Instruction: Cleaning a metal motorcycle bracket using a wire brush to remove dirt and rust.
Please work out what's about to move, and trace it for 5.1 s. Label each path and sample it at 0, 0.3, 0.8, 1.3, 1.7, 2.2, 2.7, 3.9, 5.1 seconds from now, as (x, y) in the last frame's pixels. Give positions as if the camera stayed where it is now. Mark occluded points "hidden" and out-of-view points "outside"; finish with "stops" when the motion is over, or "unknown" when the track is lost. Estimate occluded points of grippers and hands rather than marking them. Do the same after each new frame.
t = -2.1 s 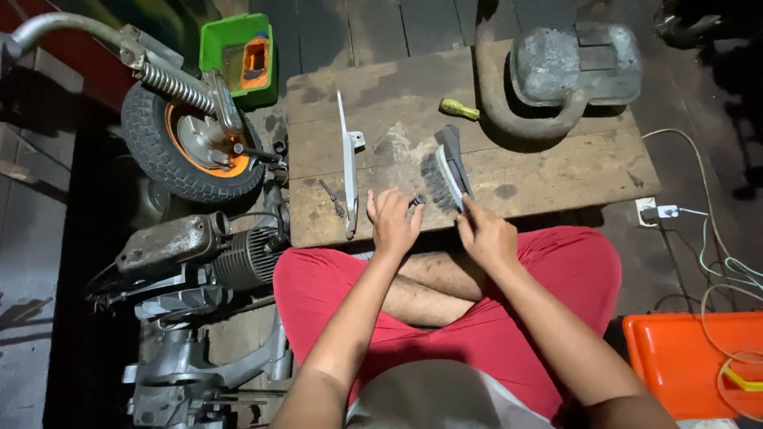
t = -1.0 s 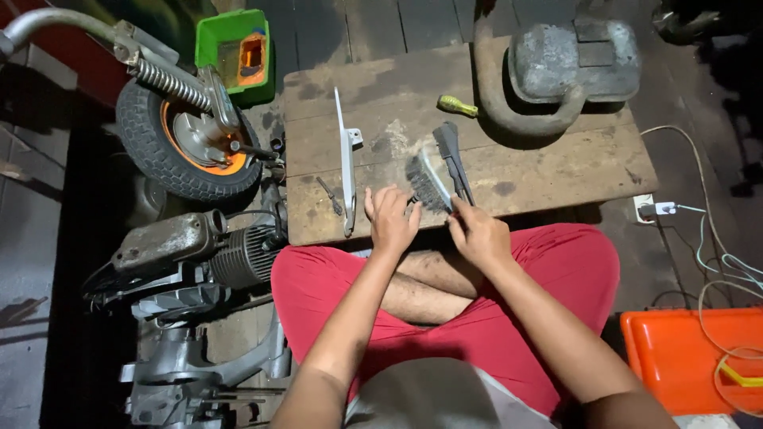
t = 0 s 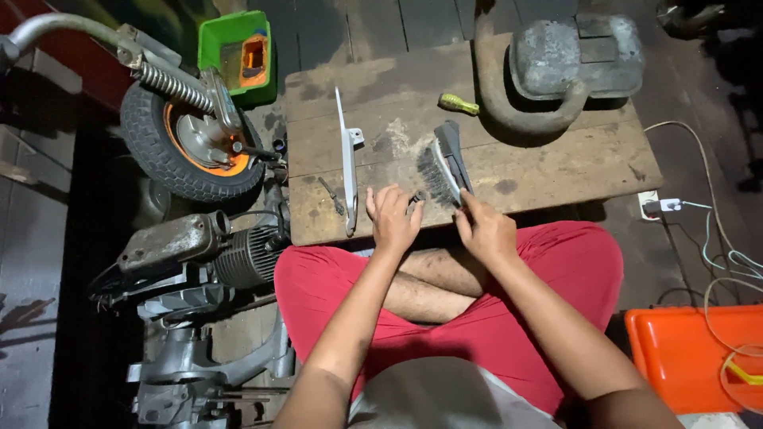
wire brush with pale handle: (441, 175) (439, 175) (433, 180) (437, 177) (428, 184) (440, 176) (442, 176) (435, 179) (437, 180)

